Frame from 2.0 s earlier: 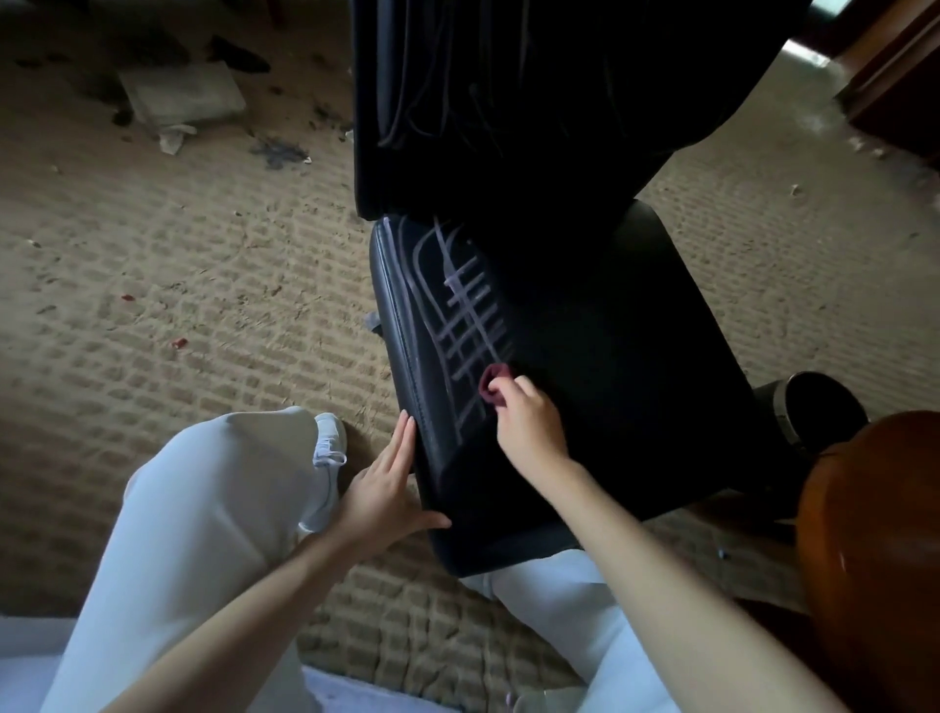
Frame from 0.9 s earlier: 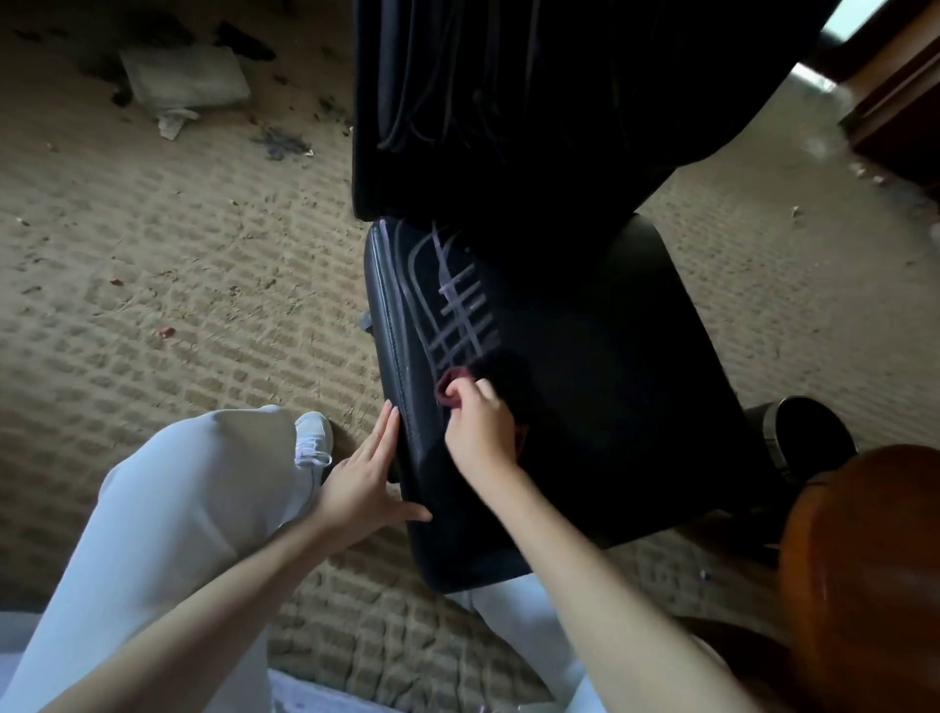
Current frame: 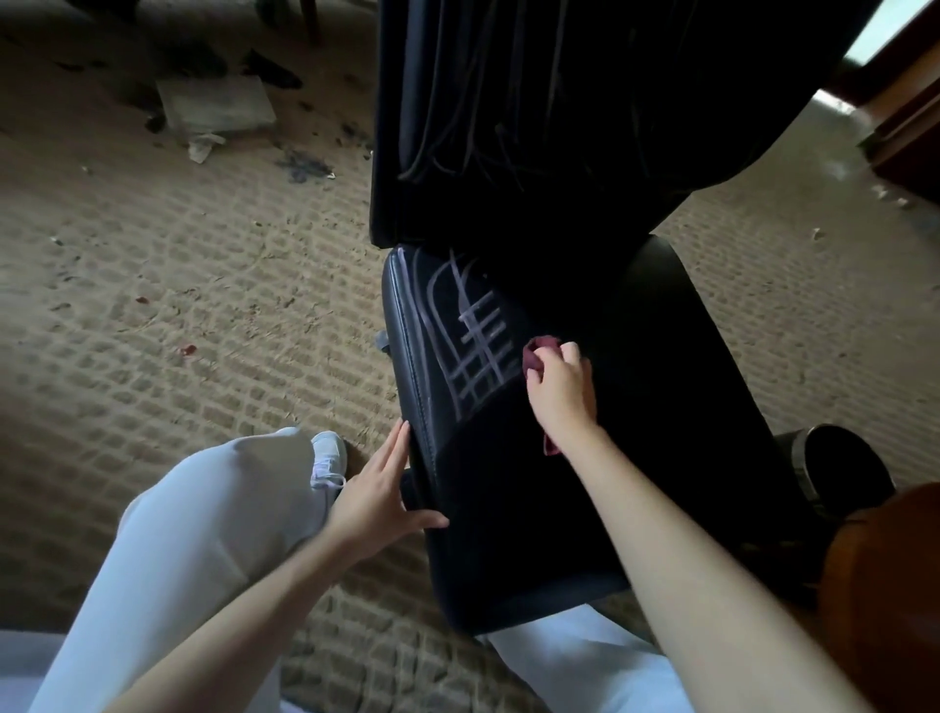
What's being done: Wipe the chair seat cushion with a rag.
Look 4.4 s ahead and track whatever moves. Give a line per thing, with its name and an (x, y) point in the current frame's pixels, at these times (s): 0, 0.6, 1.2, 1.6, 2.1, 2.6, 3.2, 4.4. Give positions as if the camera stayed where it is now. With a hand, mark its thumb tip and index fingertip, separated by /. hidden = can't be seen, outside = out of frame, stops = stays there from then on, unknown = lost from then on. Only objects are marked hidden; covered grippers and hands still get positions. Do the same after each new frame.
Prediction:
dark red rag: (540, 356) (493, 476) (499, 355) (437, 427) (506, 307) (472, 440) (479, 297) (438, 313)
black office chair: (546, 276) (551, 278) (542, 271) (540, 273) (524, 265) (527, 268) (517, 256) (523, 218)
left hand: (453, 520)/(399, 411) (443, 512)/(403, 427) (447, 491)/(403, 385) (453, 497)/(404, 394) (447, 485)/(397, 381) (436, 479)/(397, 390) (444, 459)/(396, 363) (434, 408)/(385, 323)
right hand: (537, 366)/(540, 352) (431, 486)/(417, 481) (495, 381)/(489, 370) (444, 480)/(438, 455) (514, 316)/(502, 306) (425, 464)/(408, 465) (480, 319)/(473, 313) (446, 350)/(430, 339)

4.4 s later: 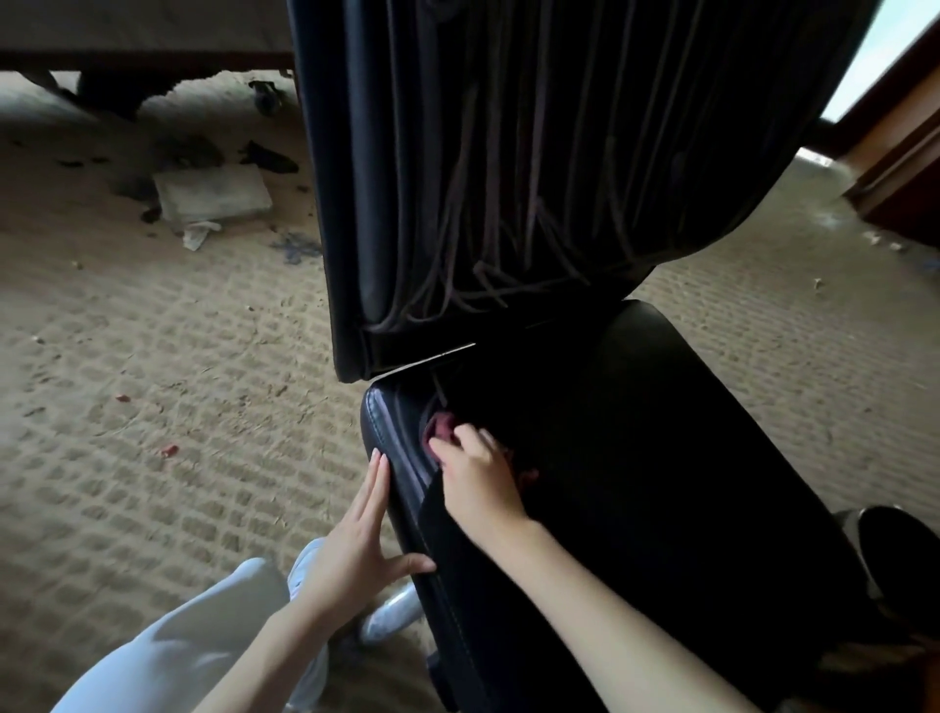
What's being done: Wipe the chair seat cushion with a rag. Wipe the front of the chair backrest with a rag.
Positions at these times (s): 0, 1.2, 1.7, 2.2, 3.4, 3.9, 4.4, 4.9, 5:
dark red rag: (441, 429) (383, 480) (479, 361) (370, 399) (472, 561) (565, 617) (636, 653) (815, 620) hidden
black office chair: (536, 345) (503, 342) (474, 314) (477, 334) (597, 406) stops
left hand: (439, 565)/(379, 447) (435, 564)/(381, 459) (424, 553)/(350, 442) (433, 551)/(369, 446) (395, 565)/(369, 492) (480, 579)/(533, 567) (709, 565)/(655, 554) unknown
right hand: (451, 474)/(432, 460) (391, 511)/(372, 510) (477, 359)/(468, 345) (375, 422)/(366, 416) (493, 572)/(457, 567) (591, 562)/(569, 567) (707, 528)/(686, 527) outside unknown

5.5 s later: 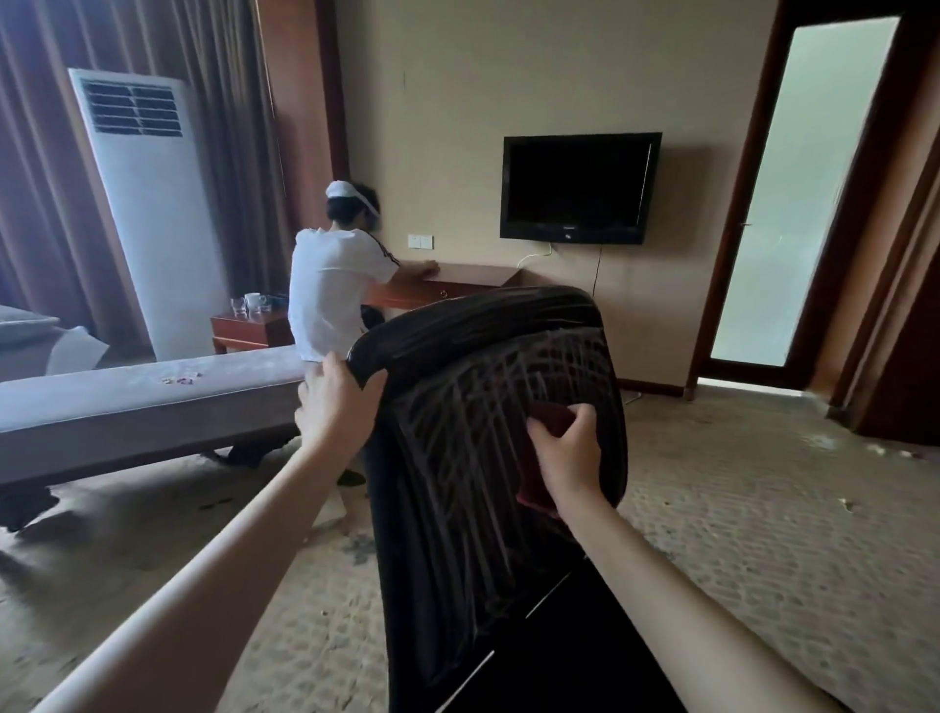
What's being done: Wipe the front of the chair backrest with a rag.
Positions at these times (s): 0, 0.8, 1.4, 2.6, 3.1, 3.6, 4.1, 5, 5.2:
dark red rag: (538, 459) (491, 351) (418, 398) (443, 486) (443, 405) (495, 444) (484, 447) (536, 377) (545, 466)
black office chair: (507, 566) (511, 543) (507, 556) (531, 537) (522, 541) (529, 539) (518, 545) (567, 526) (564, 530)
left hand: (381, 367)/(346, 368) (394, 368)/(391, 386) (395, 367)/(392, 387) (412, 356)/(408, 377) (411, 355)/(407, 376) (411, 355)/(411, 372) (407, 356)/(407, 375) (455, 336)/(457, 353) (456, 337)/(461, 352)
right hand: (534, 411)/(553, 413) (492, 349)/(492, 336) (431, 425)/(415, 403) (456, 496)/(443, 495) (463, 419)/(442, 405) (502, 422)/(481, 411) (488, 476)/(476, 447) (548, 397)/(532, 387) (563, 504)/(540, 478)

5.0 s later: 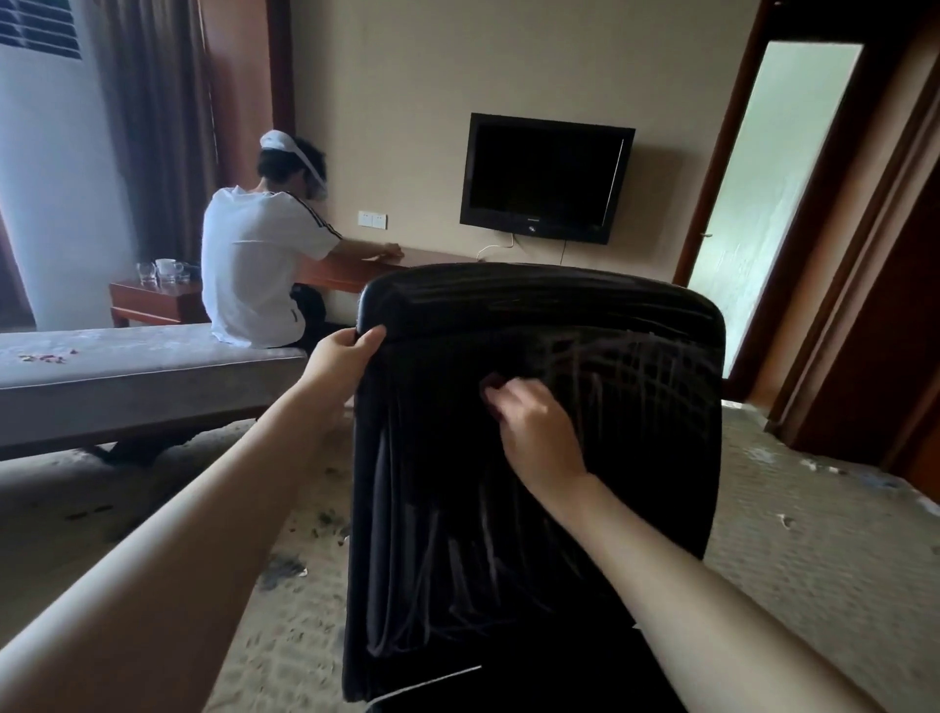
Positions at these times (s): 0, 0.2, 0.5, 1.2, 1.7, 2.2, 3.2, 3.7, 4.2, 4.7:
dark red rag: (493, 388) (498, 506) (542, 423) (402, 502) (505, 505) (574, 397) (620, 340) (651, 367) (678, 360) (675, 329)
black office chair: (521, 588) (520, 594) (524, 591) (512, 600) (529, 618) (565, 574) (596, 445) (601, 456) (661, 469) (673, 487)
left hand: (383, 324)/(385, 349) (386, 326)/(391, 347) (384, 324)/(391, 347) (383, 326)/(384, 352) (396, 400)/(382, 397) (439, 384)/(435, 378) (459, 363)/(436, 356) (449, 381)/(446, 352) (518, 366)/(512, 345) (521, 372)/(522, 350)
right hand: (509, 417)/(488, 401) (518, 560)/(490, 524) (554, 387)/(528, 372) (414, 510)/(398, 504) (506, 466)/(486, 460) (588, 356)/(570, 351) (624, 331)/(607, 321) (660, 338)/(639, 329) (682, 339)/(664, 336) (686, 333)/(673, 326)

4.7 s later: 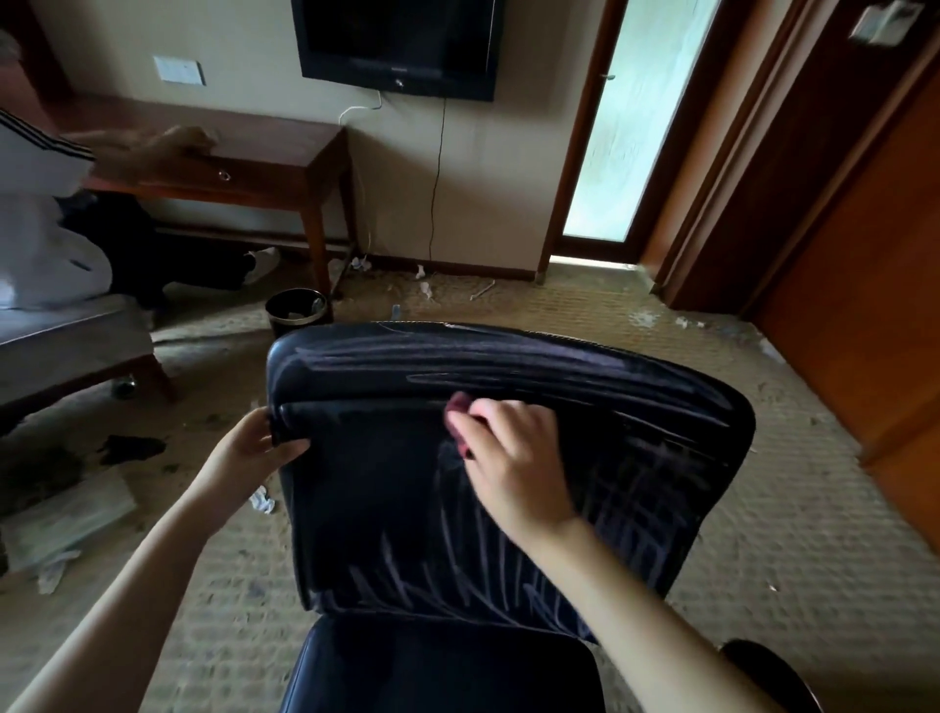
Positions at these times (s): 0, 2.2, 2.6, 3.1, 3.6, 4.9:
dark red rag: (460, 418) (573, 432) (625, 472) (658, 430) (725, 491) (671, 604)
black office chair: (470, 566) (475, 557) (482, 531) (499, 532) (529, 537) (532, 545)
left hand: (307, 449)/(303, 422) (448, 469)/(446, 420) (544, 463)/(544, 425) (558, 450)/(567, 423) (587, 459)/(590, 429) (621, 505)/(649, 473)
right hand: (471, 425)/(459, 412) (593, 439)/(579, 415) (656, 456)/(643, 424) (662, 442)/(666, 407) (760, 501)/(734, 463) (682, 558)/(674, 536)

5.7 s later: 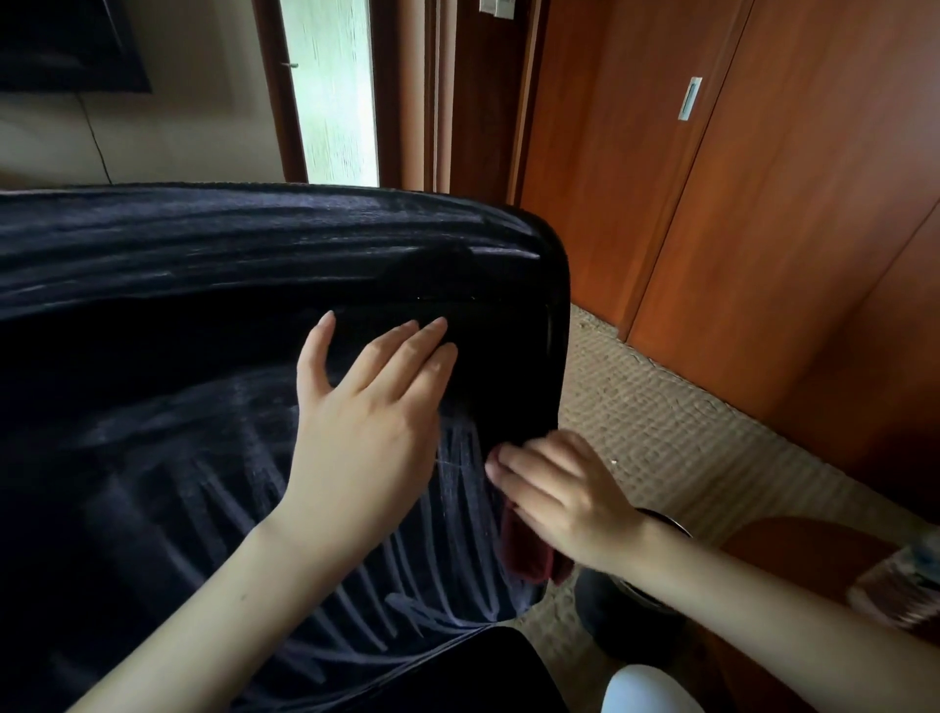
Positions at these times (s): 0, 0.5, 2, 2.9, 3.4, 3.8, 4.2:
dark red rag: (524, 532) (489, 432) (439, 392) (454, 471) (424, 476) (335, 336) (376, 347)
black office chair: (286, 529) (269, 558) (203, 593) (196, 599) (196, 599) (203, 590) (221, 590)
left hand: (414, 395)/(438, 348) (381, 406)/(415, 357) (288, 473)/(298, 406) (474, 485)/(445, 423) (393, 437)/(421, 413) (249, 412)/(249, 365) (264, 417)/(256, 352)
right hand: (505, 461)/(493, 450) (490, 347)/(466, 340) (439, 302)/(415, 308) (432, 363)/(458, 391) (401, 435)/(407, 404) (342, 316)/(343, 309) (379, 358)/(350, 346)

